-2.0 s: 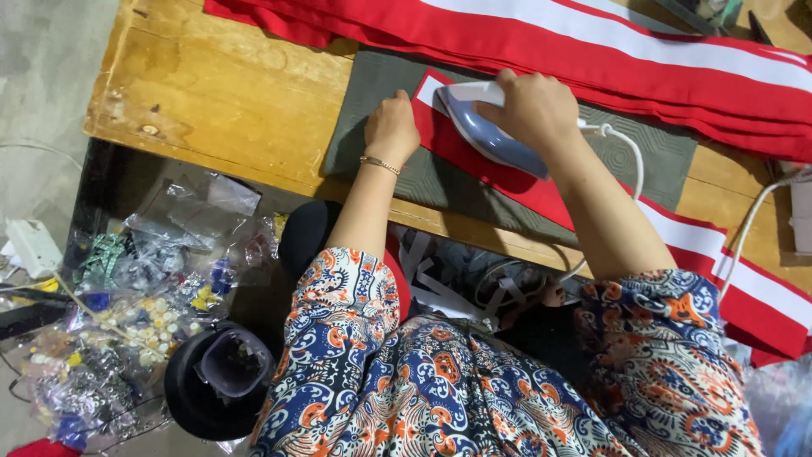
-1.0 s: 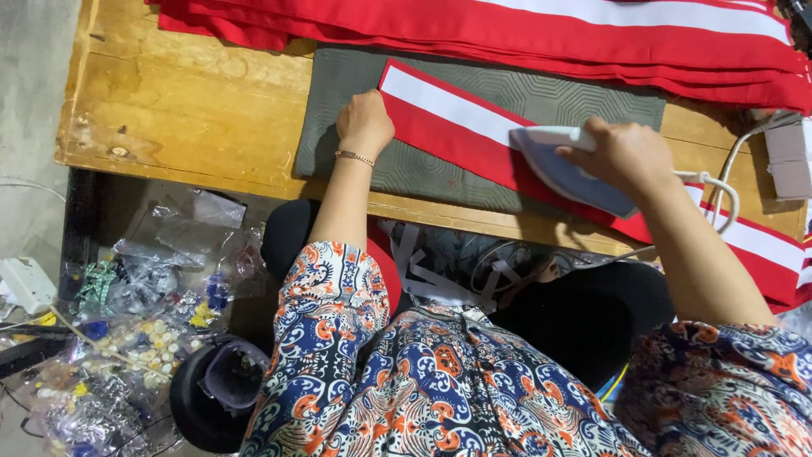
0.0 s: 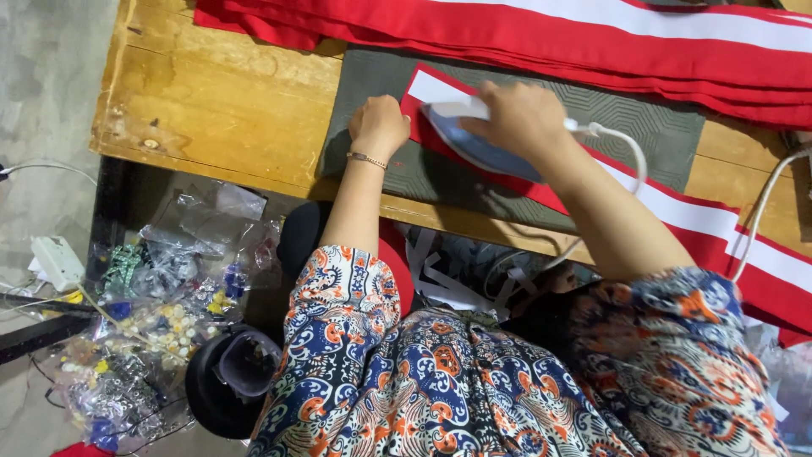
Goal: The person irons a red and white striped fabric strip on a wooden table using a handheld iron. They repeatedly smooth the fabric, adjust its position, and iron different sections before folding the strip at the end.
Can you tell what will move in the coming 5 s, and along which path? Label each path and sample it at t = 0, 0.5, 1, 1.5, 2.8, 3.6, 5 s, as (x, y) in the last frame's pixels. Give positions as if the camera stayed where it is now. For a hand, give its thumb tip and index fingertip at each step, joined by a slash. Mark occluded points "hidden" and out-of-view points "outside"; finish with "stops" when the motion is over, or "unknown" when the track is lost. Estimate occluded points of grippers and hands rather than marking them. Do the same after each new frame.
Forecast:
blue and white iron: (492, 135) (607, 180) (497, 123) (490, 118) (474, 104) (596, 177) (531, 149)
left hand: (403, 117)/(397, 125) (408, 125)/(399, 124) (403, 121)/(397, 126) (401, 120)/(389, 123) (394, 121)/(392, 125) (399, 126)/(399, 124) (382, 127)/(389, 124)
right hand: (461, 123)/(493, 100) (596, 166)/(625, 148) (465, 107)/(497, 82) (457, 102)/(487, 79) (443, 85)/(473, 56) (581, 164)/(614, 145) (506, 128)/(539, 112)

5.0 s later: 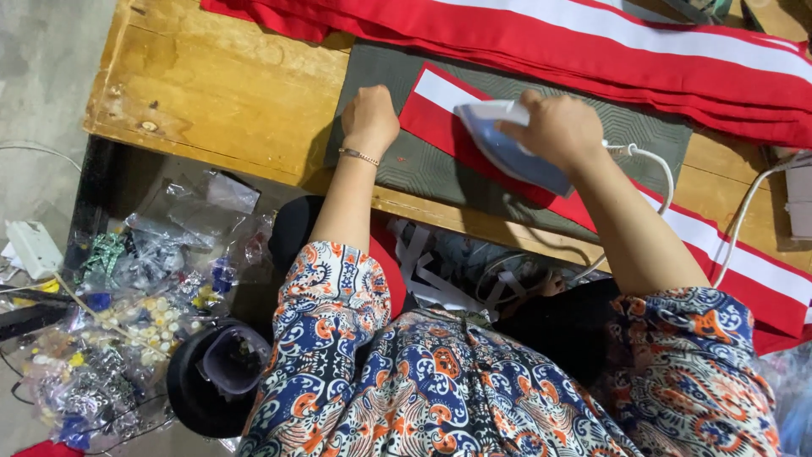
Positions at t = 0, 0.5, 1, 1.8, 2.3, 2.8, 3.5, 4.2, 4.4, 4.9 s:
blue and white iron: (520, 145) (463, 111) (558, 160) (454, 104) (576, 177) (722, 163) (756, 178) (609, 182) (574, 190) (486, 131)
red strip with white stripe: (615, 208) (607, 212) (607, 212) (598, 207) (613, 219) (627, 221) (616, 221) (600, 220) (600, 224) (597, 209)
left hand: (378, 118)/(384, 116) (381, 116)/(390, 117) (380, 119)/(385, 119) (377, 116)/(384, 115) (392, 120)/(394, 116) (410, 120)/(398, 112) (410, 120)/(406, 112) (409, 121)/(397, 124) (399, 134)/(391, 131) (402, 127)/(391, 132)
right hand: (497, 124)/(529, 110) (438, 89)/(469, 69) (538, 145)/(571, 130) (422, 82)/(453, 60) (557, 153)/(592, 140) (746, 144)/(754, 141) (731, 197)/(795, 189) (610, 182)/(629, 160) (554, 179)/(575, 171) (449, 100)/(480, 92)

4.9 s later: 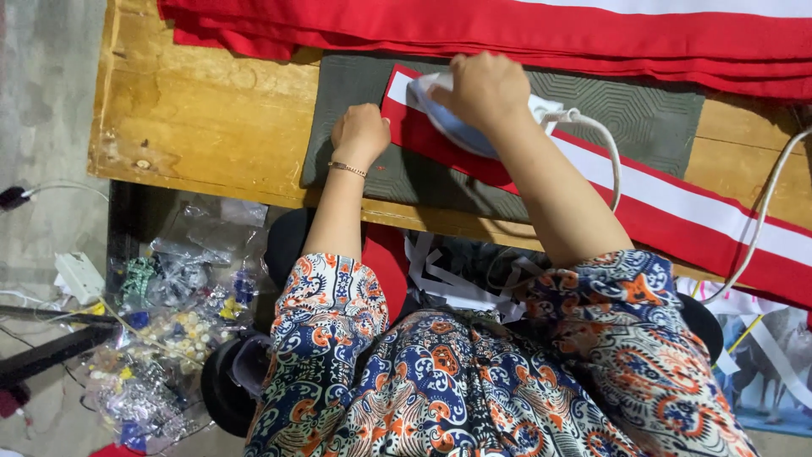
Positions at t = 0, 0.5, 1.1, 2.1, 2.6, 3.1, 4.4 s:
blue and white iron: (472, 114) (502, 135) (516, 133) (538, 152) (514, 136) (457, 115) (493, 136)
red strip with white stripe: (603, 184) (610, 187) (622, 188) (627, 189) (619, 185) (613, 192) (612, 182)
right hand: (427, 87)/(461, 73) (461, 121)/(493, 97) (476, 103)/(511, 84) (502, 137)/(529, 102) (477, 104)/(512, 94) (413, 106)/(442, 73) (451, 116)/(484, 95)

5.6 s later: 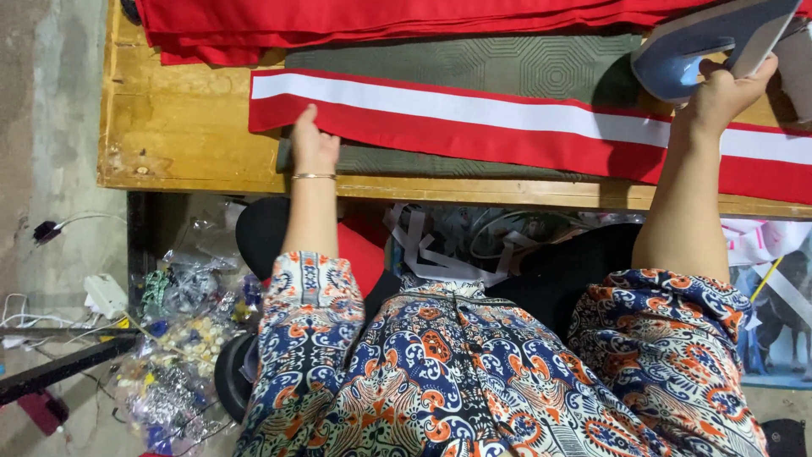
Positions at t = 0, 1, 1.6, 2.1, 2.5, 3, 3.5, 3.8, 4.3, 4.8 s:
blue and white iron: (710, 51) (745, 16) stops
red strip with white stripe: (539, 127) (532, 147) outside outside outside hidden hidden hidden hidden hidden
plain red fabric strip: (359, 258) (359, 258) (359, 258) (359, 258) (359, 258) (375, 249) (386, 233) (402, 221) (403, 211) (413, 204)
left hand: (317, 104)/(320, 104) (282, 49)/(294, 41) outside outside (277, 44)/(260, 36) (412, 197)/(391, 187) (426, 184)/(435, 166) (437, 175)/(451, 152) (449, 154)/(470, 145) (432, 194)/(441, 171)
right hand: (709, 68)/(746, 47) (539, 157)/(480, 171) outside outside (510, 93)/(522, 77) (444, 210)/(442, 199) (456, 194)/(451, 181) (464, 157)/(453, 135) (460, 129)/(427, 129) (474, 172)/(463, 150)

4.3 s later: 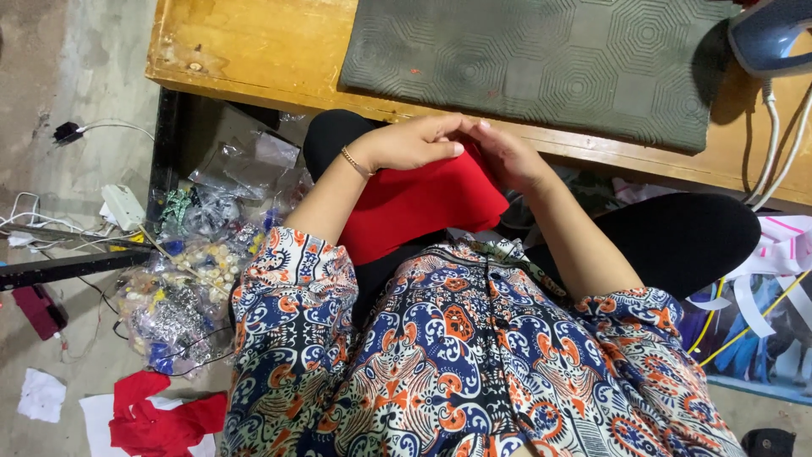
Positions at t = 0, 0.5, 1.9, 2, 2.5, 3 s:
plain red fabric strip: (412, 203) (422, 197) (395, 64) (378, 85) (363, 107) (373, 111)
left hand: (463, 146)/(485, 138) (441, 186)/(452, 163) (129, 13)/(155, 34) (206, 70)/(203, 63) (319, 106)/(293, 89) (300, 101)/(263, 125)
right hand: (476, 121)/(441, 117) (485, 166)/(476, 143) (665, 97)/(637, 87) (603, 116)/(597, 128) (634, 117)/(671, 97) (648, 116)/(671, 93)

